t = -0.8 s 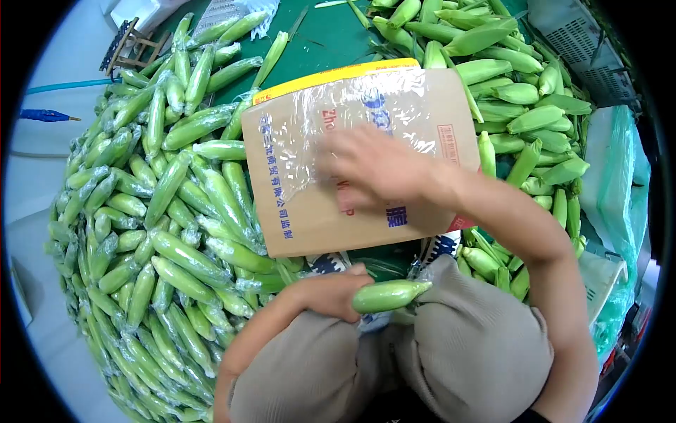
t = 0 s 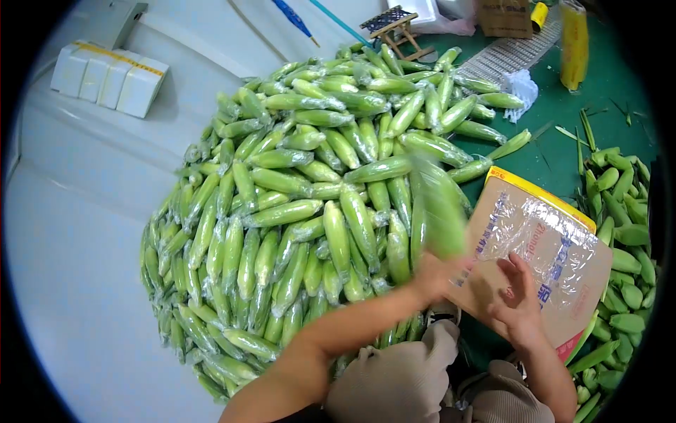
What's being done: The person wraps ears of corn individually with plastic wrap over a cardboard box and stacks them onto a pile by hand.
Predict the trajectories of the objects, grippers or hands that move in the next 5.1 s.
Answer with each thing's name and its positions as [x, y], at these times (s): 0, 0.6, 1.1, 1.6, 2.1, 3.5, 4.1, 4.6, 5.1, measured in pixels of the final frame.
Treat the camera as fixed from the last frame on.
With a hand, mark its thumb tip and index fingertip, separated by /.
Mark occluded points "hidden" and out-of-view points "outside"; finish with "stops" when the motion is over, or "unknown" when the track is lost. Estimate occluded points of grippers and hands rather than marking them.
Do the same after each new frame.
green ear of corn: hidden hidden [599, 353] [556, 257] [549, 263] [544, 252] [484, 370] [483, 238] hidden
clear plastic wrap sheet: [537, 241] [537, 241] [537, 241] [537, 241] [547, 257] [531, 249] [472, 373] [480, 237] hidden
left hand: [464, 254]/[465, 239] [448, 261]/[455, 241] [509, 303]/[525, 281] [539, 258]/[557, 227] [522, 265]/[545, 237] [531, 252]/[557, 239] [451, 372]/[480, 363] [505, 277]/[502, 252] [311, 128]/[313, 123]
right hand: [491, 307]/[505, 262] [576, 367]/[593, 368] [583, 351]/[582, 363] [556, 273]/[567, 243] [587, 314]/[588, 311] [546, 274]/[551, 259] [520, 311]/[530, 272] [474, 305]/[498, 255] [597, 353]/[607, 346]

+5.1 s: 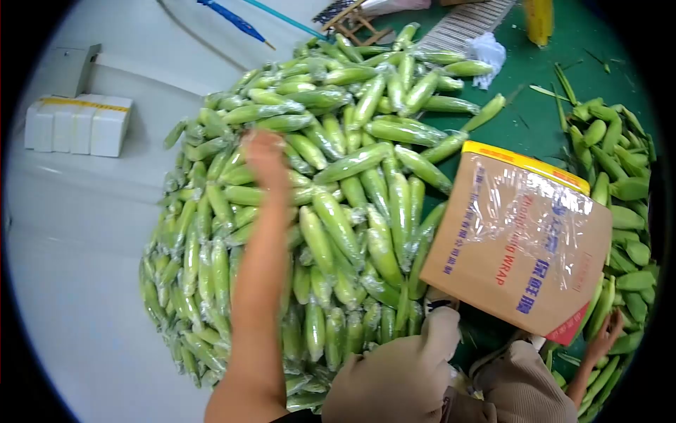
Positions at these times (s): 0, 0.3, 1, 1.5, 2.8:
green ear of corn: hidden hidden [613, 334] [608, 251] [547, 216]
left hand: [266, 139]/[268, 133] [501, 274]/[516, 246] [504, 282]/[519, 260] [502, 272]/[509, 239] [518, 223]/[533, 192]
right hand: [610, 317]/[619, 309] [579, 356]/[594, 345] [589, 357]/[600, 349] [601, 288]/[622, 256] [606, 167]/[605, 167]

